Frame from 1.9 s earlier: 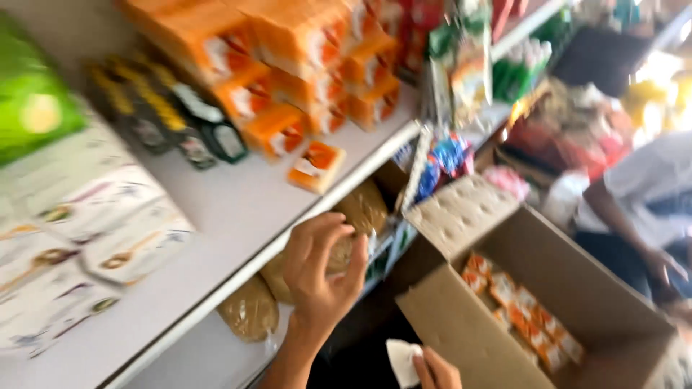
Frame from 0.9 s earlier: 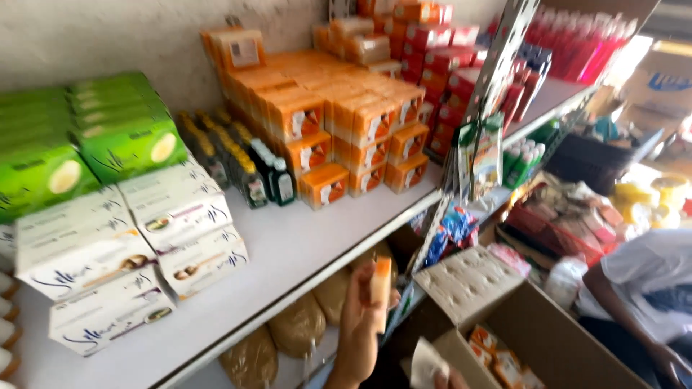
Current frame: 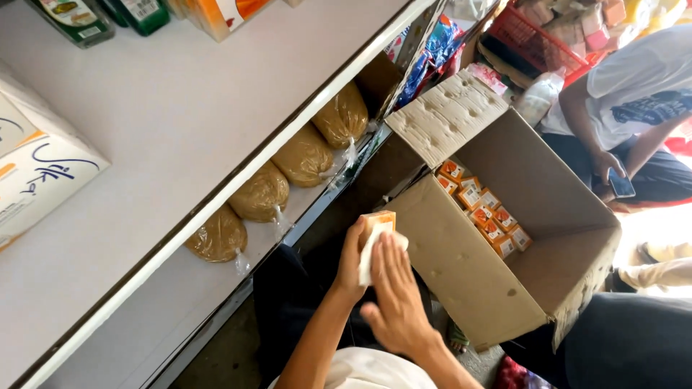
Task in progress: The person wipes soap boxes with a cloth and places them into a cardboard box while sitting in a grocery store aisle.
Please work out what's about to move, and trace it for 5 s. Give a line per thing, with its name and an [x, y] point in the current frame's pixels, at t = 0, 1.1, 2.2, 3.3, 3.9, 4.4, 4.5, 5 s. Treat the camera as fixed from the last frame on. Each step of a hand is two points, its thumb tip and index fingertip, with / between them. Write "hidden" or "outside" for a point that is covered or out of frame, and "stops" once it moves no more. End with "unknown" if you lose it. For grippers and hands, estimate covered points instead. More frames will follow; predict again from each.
orange soap box: [377, 227] [356, 233] [378, 251] [382, 244] [381, 263] [385, 274] [384, 270] [359, 241]
white cloth: [373, 255] [369, 233] [387, 256] [389, 265] [398, 241] [387, 244] [392, 242] [383, 270]
left hand: [361, 225]/[385, 223] [340, 223]/[372, 218] [368, 237]/[383, 249] [379, 243]/[387, 247] [374, 242]/[397, 241] [379, 246]/[394, 238] [381, 251]/[391, 234] [350, 237]/[355, 229]
right hand: [366, 303]/[377, 243] [371, 254]/[371, 231] [386, 259]/[385, 248] [392, 259]/[392, 250] [395, 252]/[399, 245] [391, 258]/[389, 242] [402, 252]/[397, 239] [395, 262]/[388, 250]

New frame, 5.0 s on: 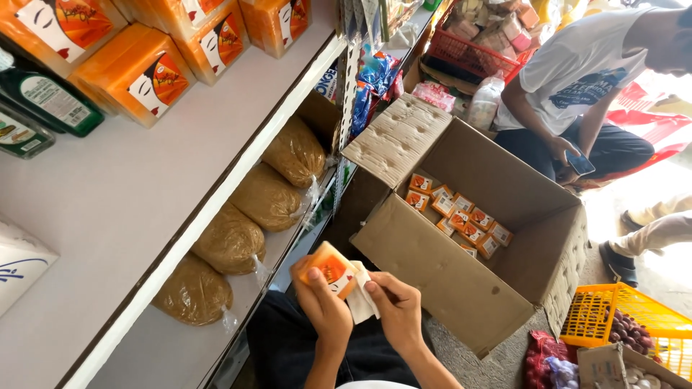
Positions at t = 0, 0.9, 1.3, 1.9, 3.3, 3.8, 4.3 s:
orange soap box: [330, 272] [392, 255] [484, 240] [487, 226] hidden hidden hidden
orange soap box: [150, 79] [150, 79] [150, 79] [150, 79] [150, 79] [152, 46] [279, 236]
white cloth: [361, 295] [330, 302] [348, 301] [356, 294] hidden hidden [364, 263]
left hand: [319, 270]/[324, 262] [392, 255]/[379, 236] [484, 233]/[472, 217] [481, 254]/[476, 250] [150, 93]/[68, 40] [143, 83]/[96, 48] [238, 264]/[149, 254]
right hand: [370, 284]/[362, 275] [360, 312]/[353, 312] [365, 305]/[357, 305] [370, 299]/[363, 296] unknown

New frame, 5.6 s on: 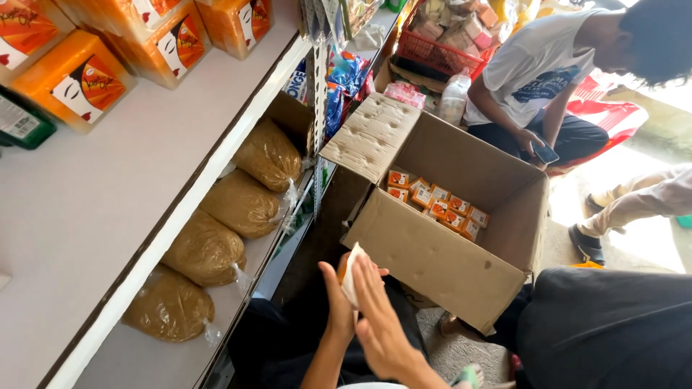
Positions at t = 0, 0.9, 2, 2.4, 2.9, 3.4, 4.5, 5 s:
orange soap box: [346, 272] [331, 284] [332, 301] [320, 283] [330, 291] [336, 275] [330, 284] [328, 282]
white cloth: [353, 274] [330, 284] [334, 278] [353, 252] [335, 255] [348, 256] [336, 272] [337, 272]
left hand: [319, 268]/[368, 257] [304, 264]/[346, 260] [300, 285]/[337, 274] [323, 277]/[326, 254] [332, 270]/[342, 259] [334, 270]/[331, 260] [320, 265]/[345, 261] [324, 268]/[342, 259]
right hand: [362, 321]/[354, 266] [343, 318]/[330, 276] [345, 282]/[333, 271] [369, 255]/[355, 242] [340, 278]/[334, 248] [363, 269]/[355, 245] [336, 323]/[335, 262] [331, 314]/[337, 255]

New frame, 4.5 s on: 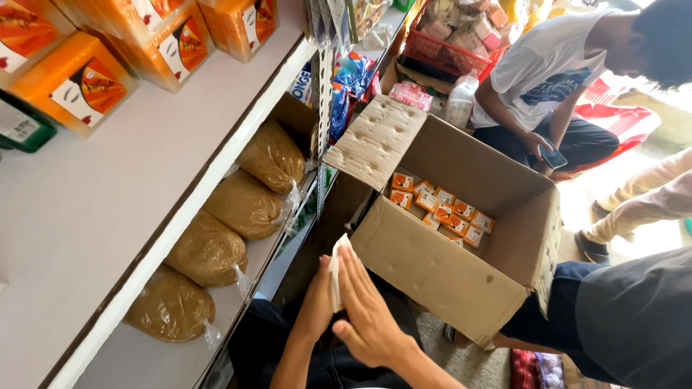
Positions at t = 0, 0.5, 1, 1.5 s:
orange soap box: [332, 281] [330, 279] [327, 277] [314, 268]
white cloth: [338, 270] [339, 269] [332, 265] [323, 300]
left hand: [322, 262]/[347, 258] [326, 265]/[343, 255] [307, 255]/[338, 246] [284, 257]/[323, 256]
right hand: [338, 323]/[337, 259] [333, 313]/[339, 252] [343, 299]/[327, 260] [337, 323]/[323, 294]

